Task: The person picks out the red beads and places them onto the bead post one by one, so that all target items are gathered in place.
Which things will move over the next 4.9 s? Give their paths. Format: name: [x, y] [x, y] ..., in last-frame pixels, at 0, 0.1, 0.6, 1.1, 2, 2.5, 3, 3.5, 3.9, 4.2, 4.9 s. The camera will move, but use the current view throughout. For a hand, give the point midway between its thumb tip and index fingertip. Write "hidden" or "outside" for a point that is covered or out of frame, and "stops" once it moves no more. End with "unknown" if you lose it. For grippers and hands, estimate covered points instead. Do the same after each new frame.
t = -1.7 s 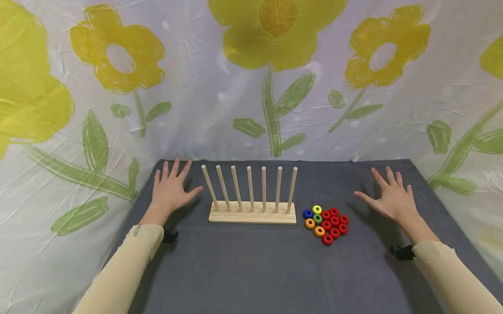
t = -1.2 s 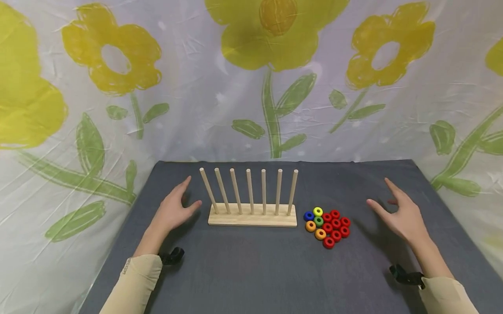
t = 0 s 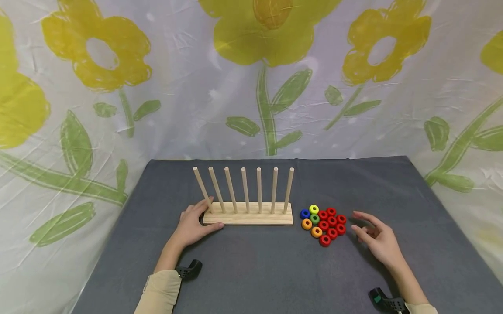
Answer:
right hand: [344, 219] [342, 217] [334, 218] stops

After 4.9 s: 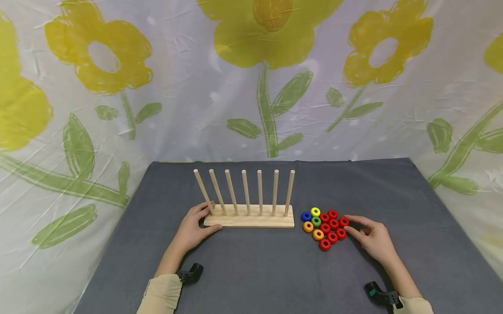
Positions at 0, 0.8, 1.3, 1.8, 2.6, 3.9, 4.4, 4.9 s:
red bead: [343, 222] [344, 220] [343, 218] [344, 213] [344, 208] [343, 203] [340, 200] [336, 199]
right hand: [335, 221] [336, 219] [335, 217] [335, 211] [336, 207] [335, 202] [332, 199] [328, 197]

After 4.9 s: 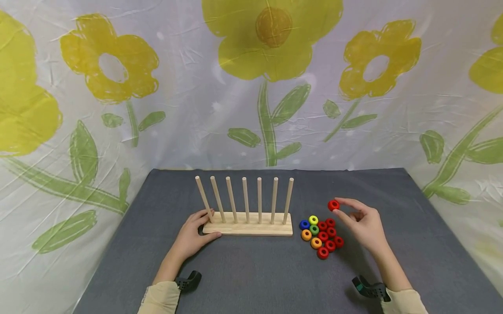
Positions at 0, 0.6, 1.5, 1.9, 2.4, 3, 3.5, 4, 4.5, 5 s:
red bead: [334, 206] [324, 202] [314, 198] [313, 194] [307, 192] [305, 190] [303, 187] [302, 183] [299, 180] [295, 178]
right hand: [326, 204] [317, 201] [308, 198] [306, 194] [301, 193] [299, 190] [297, 186] [296, 184] [293, 181] [289, 179]

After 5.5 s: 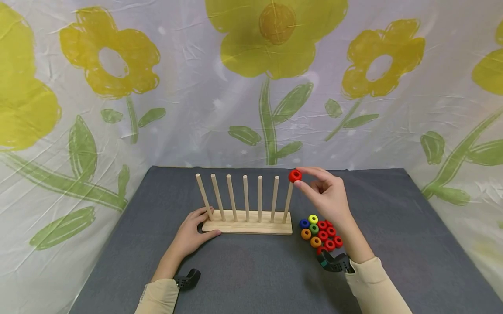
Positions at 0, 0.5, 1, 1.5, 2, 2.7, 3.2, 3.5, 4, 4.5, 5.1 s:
red bead: [295, 176] [292, 178] [292, 179] [292, 180] [285, 222] stops
right hand: [289, 176] [287, 178] [286, 179] [286, 180] [285, 181] [284, 180] [285, 182] [289, 187] [296, 196] [301, 205] [309, 214]

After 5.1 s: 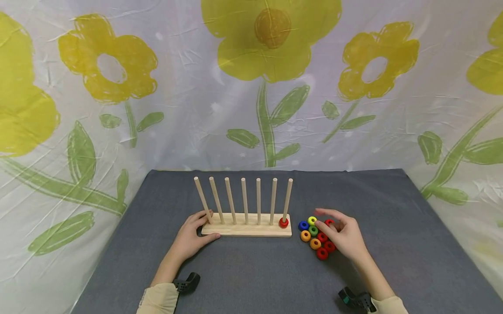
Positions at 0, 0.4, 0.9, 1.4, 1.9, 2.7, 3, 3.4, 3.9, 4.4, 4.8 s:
right hand: [308, 216] [312, 220] [320, 225] [333, 225] [332, 236] [329, 239] [329, 241] [329, 242] [329, 242] [329, 241] [333, 236]

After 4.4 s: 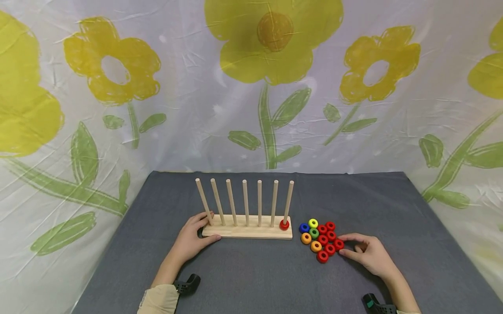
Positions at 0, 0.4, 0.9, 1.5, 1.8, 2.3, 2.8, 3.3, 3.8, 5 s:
red bead: [339, 244] [341, 239] [343, 236] [338, 232] [335, 230] [328, 222] [322, 216] [315, 211] [314, 208] [309, 200]
right hand: [330, 243] [334, 239] [335, 235] [330, 231] [328, 229] [321, 222] [314, 216] [308, 211] [307, 208] [303, 200]

